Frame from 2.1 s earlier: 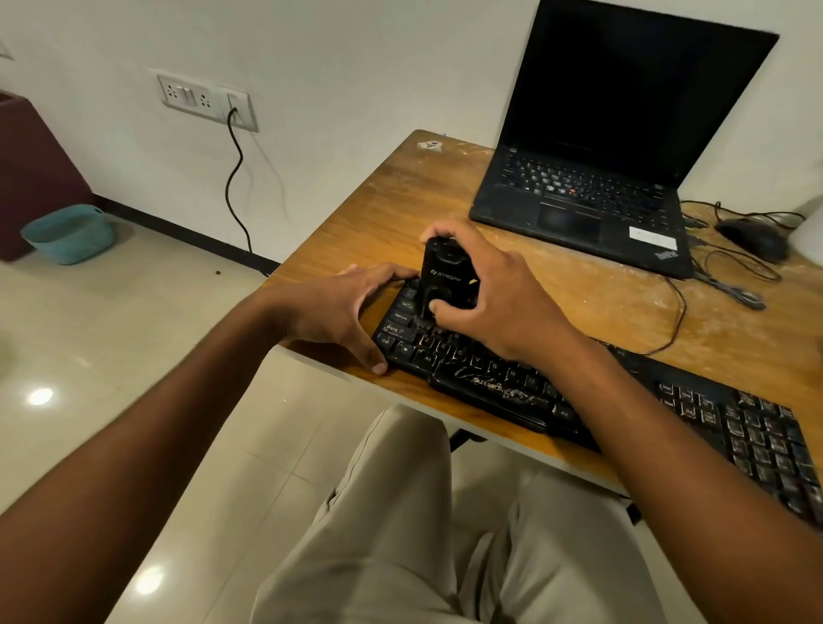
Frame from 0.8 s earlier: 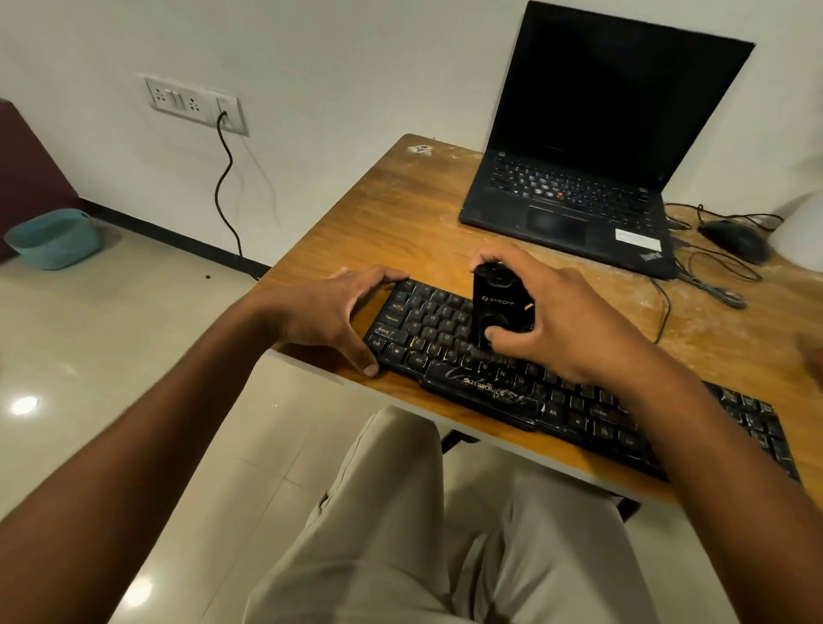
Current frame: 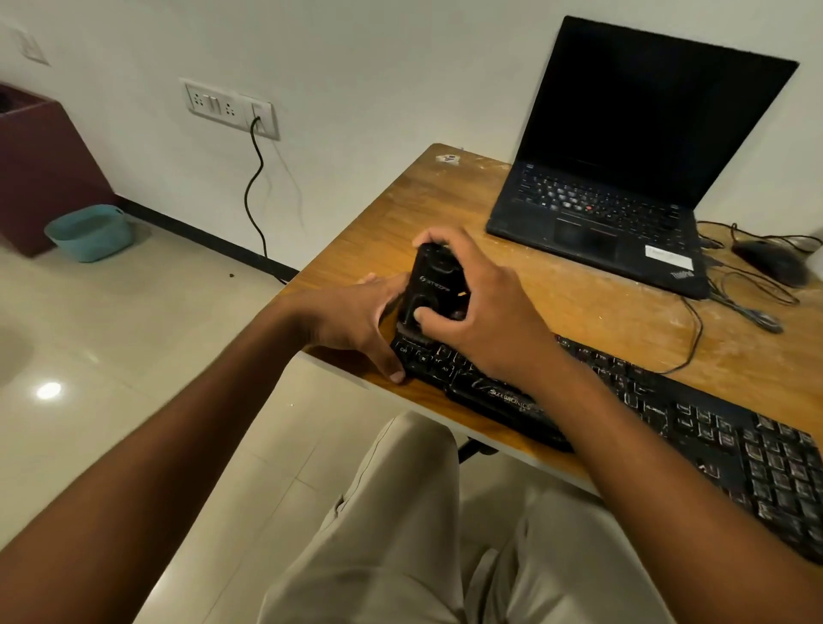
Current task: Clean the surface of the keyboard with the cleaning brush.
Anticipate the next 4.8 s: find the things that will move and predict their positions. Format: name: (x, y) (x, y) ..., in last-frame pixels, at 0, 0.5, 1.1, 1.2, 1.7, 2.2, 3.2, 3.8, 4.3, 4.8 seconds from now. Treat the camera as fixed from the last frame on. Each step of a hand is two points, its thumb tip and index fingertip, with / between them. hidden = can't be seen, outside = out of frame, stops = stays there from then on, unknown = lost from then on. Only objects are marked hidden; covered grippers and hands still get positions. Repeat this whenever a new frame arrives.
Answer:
black cleaning brush: (436, 287) (454, 285) (456, 298) (466, 307) (455, 301) (471, 304) (491, 308) (474, 297) (501, 302) (499, 302)
right hand: (418, 314)/(417, 246) (435, 310)/(432, 241) (441, 326)/(432, 259) (449, 335)/(441, 268) (439, 329)/(432, 263) (456, 330)/(447, 262) (476, 339)/(466, 265) (453, 327)/(454, 254) (479, 331)/(484, 257) (477, 333)/(480, 256)

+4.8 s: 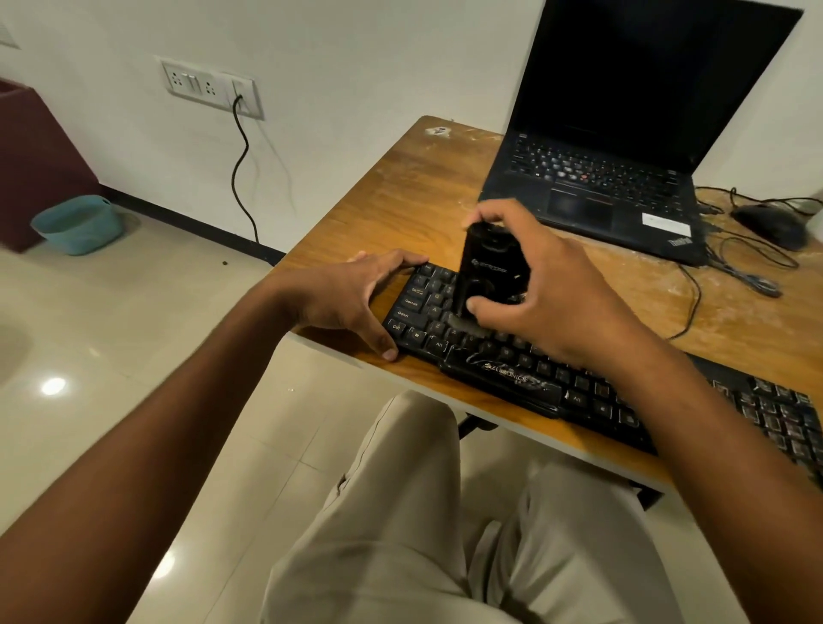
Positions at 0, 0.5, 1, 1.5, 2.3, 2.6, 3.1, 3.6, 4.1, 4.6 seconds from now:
black cleaning brush: (490, 273) (444, 296) (439, 297) (460, 303) (479, 281) (454, 290) (458, 283) (458, 272) (471, 255) (491, 240)
left hand: (394, 359)/(430, 260) (390, 361)/(426, 275) (387, 356)/(423, 277) (390, 360)/(427, 267) (389, 359)/(428, 260) (391, 360)/(428, 269) (393, 362)/(430, 266) stops
right hand: (469, 306)/(468, 225) (429, 327)/(412, 255) (426, 328)/(408, 255) (445, 333)/(427, 260) (464, 312)/(446, 238) (440, 319)/(423, 249) (441, 313)/(430, 242) (443, 301)/(435, 231) (455, 288)/(451, 213) (471, 277)/(473, 194)

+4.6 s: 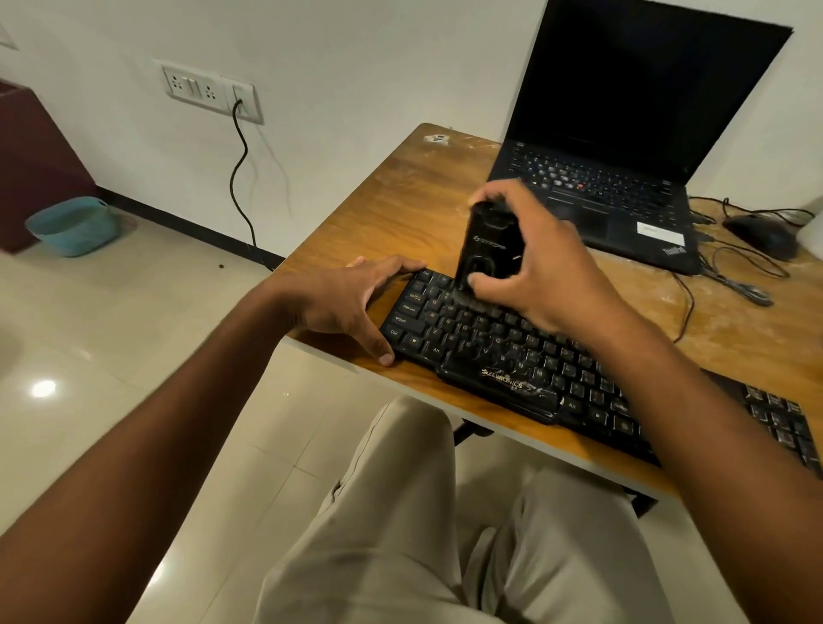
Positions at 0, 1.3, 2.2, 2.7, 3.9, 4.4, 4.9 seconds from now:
black cleaning brush: (490, 248) (460, 250) (458, 250) (488, 268) (501, 250) (503, 265) (495, 264)
right hand: (469, 285)/(472, 203) (444, 278)/(442, 211) (443, 277)/(444, 209) (471, 294)/(476, 224) (483, 274)/(488, 208) (485, 290)/(491, 223) (479, 287)/(480, 220)

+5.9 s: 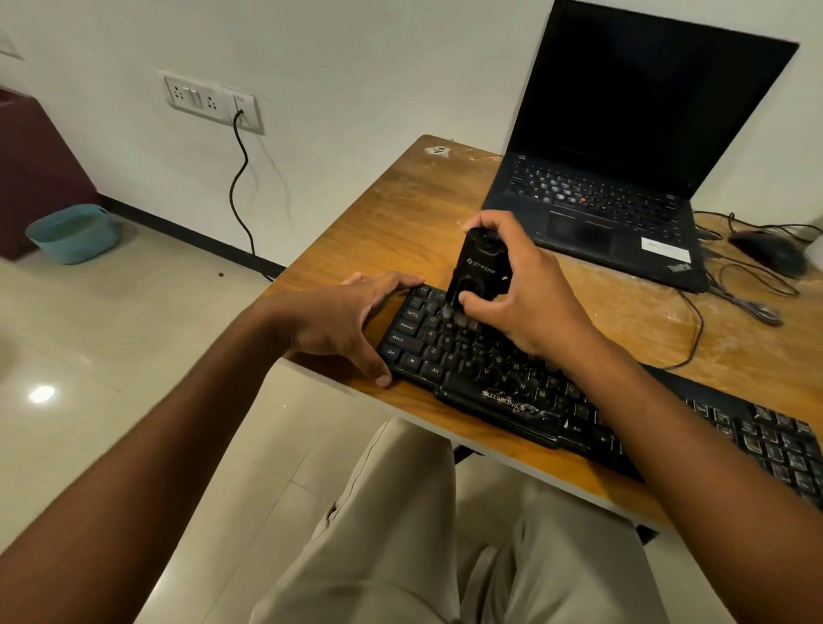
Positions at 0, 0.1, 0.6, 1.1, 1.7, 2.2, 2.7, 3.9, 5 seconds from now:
black cleaning brush: (477, 272) (475, 266) (470, 270) (446, 268) (419, 288) (425, 299) (437, 307) (490, 294) (510, 291)
right hand: (457, 298)/(465, 228) (457, 291)/(465, 220) (453, 294)/(460, 225) (430, 292)/(434, 223) (405, 311)/(403, 241) (407, 326)/(413, 250) (419, 332)/(421, 257) (471, 318)/(478, 249) (488, 315)/(501, 245)

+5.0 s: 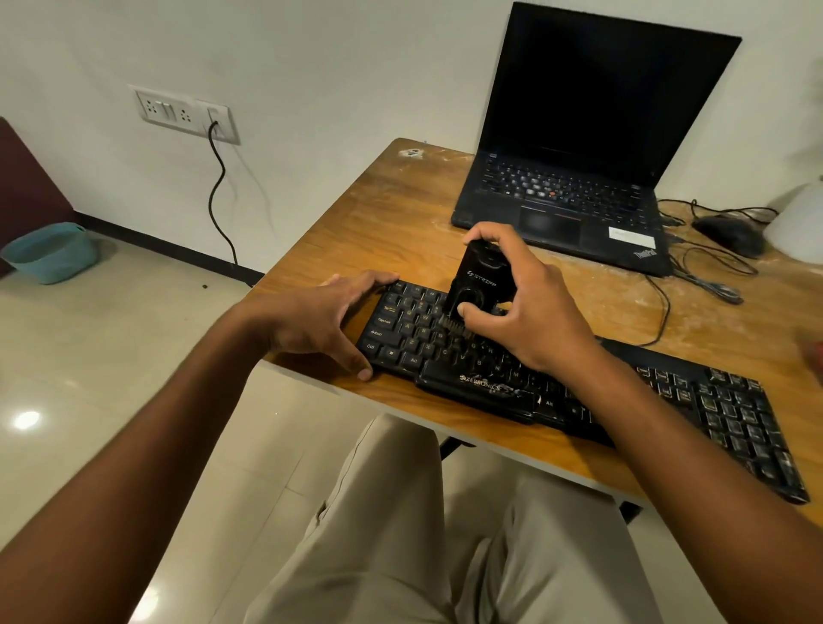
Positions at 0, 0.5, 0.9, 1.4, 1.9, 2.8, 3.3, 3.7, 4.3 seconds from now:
black cleaning brush: (478, 283) (454, 281) (439, 282) (430, 286) (410, 277) (428, 270) (459, 261) (479, 287) (432, 262)
right hand: (460, 307)/(468, 239) (436, 308)/(442, 238) (423, 308)/(424, 241) (414, 309)/(416, 244) (397, 298)/(398, 233) (411, 292)/(412, 230) (442, 285)/(448, 223) (461, 313)/(463, 248) (419, 286)/(417, 224)

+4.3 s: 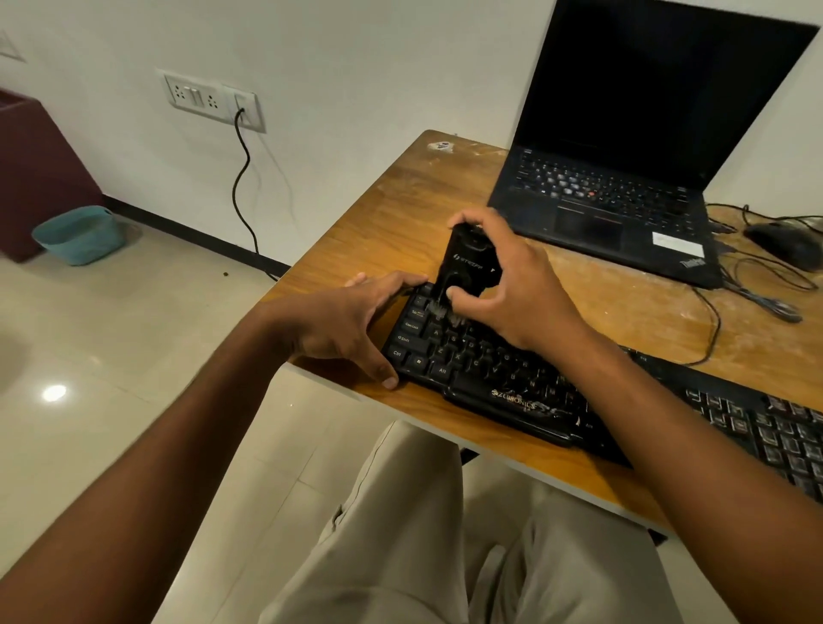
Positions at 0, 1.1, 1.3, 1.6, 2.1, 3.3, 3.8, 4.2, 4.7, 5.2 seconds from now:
black cleaning brush: (467, 266) (545, 274) (568, 285) (563, 269) (556, 271) (578, 284) (571, 291) (562, 277) (588, 284) (545, 293)
left hand: (393, 389)/(430, 280) (418, 396)/(469, 278) (417, 391)/(471, 283) (417, 393)/(472, 286) (414, 394)/(472, 291) (413, 393)/(467, 283) (413, 393)/(469, 284) (414, 394)/(469, 285) (438, 400)/(477, 280) (482, 411)/(479, 288)
right hand: (451, 291)/(452, 225) (525, 296)/(537, 227) (549, 311)/(549, 239) (543, 298)/(545, 223) (539, 298)/(536, 227) (559, 309)/(563, 239) (551, 318)/(557, 248) (540, 301)/(553, 230) (564, 307)/(582, 237) (525, 320)/(531, 251)

